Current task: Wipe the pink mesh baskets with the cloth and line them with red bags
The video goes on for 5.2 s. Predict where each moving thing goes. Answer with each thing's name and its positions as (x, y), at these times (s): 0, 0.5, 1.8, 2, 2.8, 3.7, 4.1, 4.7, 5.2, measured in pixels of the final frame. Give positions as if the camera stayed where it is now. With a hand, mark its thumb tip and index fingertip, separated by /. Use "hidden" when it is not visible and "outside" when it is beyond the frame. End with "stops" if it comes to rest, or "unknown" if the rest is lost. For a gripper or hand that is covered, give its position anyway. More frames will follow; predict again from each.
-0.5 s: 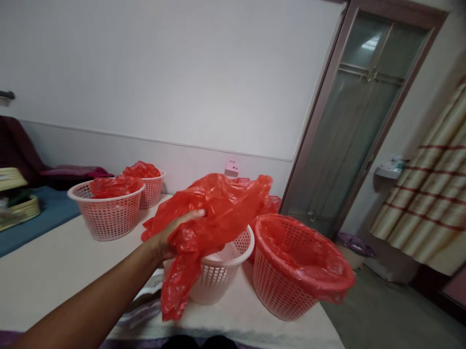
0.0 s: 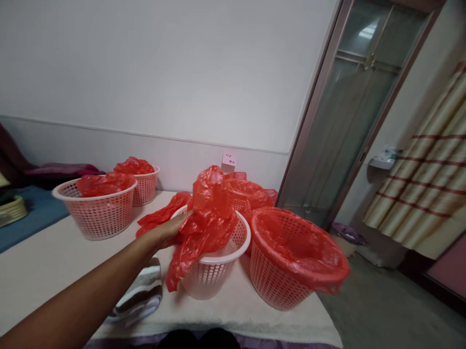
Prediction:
pale pink mesh basket: (211, 262) (211, 262) (211, 262) (211, 262) (190, 253) (181, 270) (177, 275) stops
red plastic bag: (204, 223) (203, 237) (199, 233) (200, 234) (180, 246) (167, 258) (176, 262) (179, 251) (179, 246)
left hand: (204, 212)/(207, 221) (186, 236)/(181, 247) (145, 237)/(148, 234) (155, 234)/(156, 219) (164, 277)/(168, 282) (157, 317)/(166, 294) (159, 318)/(170, 289) (164, 307)/(172, 272) (161, 286)/(168, 293)

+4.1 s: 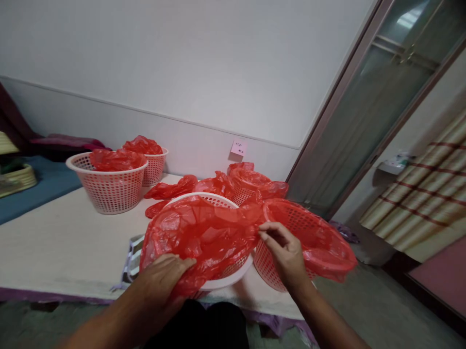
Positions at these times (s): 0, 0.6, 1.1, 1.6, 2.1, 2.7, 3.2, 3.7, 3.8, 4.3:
pale pink mesh basket: (204, 252) (204, 249) (202, 251) (206, 253) (202, 256) (199, 265) (200, 264) (197, 268) stops
red plastic bag: (198, 240) (202, 230) (200, 226) (206, 237) (203, 246) (197, 268) (197, 270) (193, 276) (191, 280) (192, 280)
left hand: (183, 288)/(194, 264) (189, 279)/(197, 249) (188, 260)/(191, 267) (191, 289)/(196, 268) (175, 324)/(190, 291) (206, 215)/(208, 211) (205, 199)/(203, 204) (202, 214)/(194, 213) (206, 215)/(203, 220) (197, 228)/(192, 237)
right hand: (261, 233)/(260, 230) (251, 255)/(234, 244) (242, 229)/(235, 228) (266, 261)/(255, 257) (250, 241)/(254, 233) (251, 252)/(252, 239) (253, 254)/(255, 237) stops

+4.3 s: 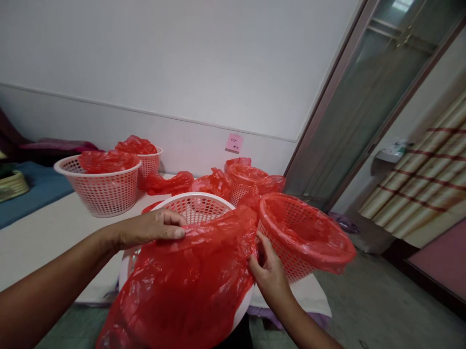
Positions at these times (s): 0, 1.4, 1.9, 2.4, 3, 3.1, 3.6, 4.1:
pale pink mesh basket: (188, 269) (190, 274) (197, 251) (196, 249) (193, 246) (192, 247) (191, 247) (195, 245)
red plastic bag: (186, 281) (187, 265) (195, 240) (195, 241) (193, 224) (194, 226) (193, 229) (196, 229)
left hand: (187, 227)/(184, 237) (171, 200)/(172, 207) (149, 196)/(155, 203) unknown
right hand: (249, 252)/(251, 230) (248, 249)/(245, 235) (242, 234)/(242, 227) (243, 233)/(242, 229) (239, 228)/(239, 229) (241, 230)/(240, 234) (240, 244)/(238, 241) (237, 249)/(238, 252)

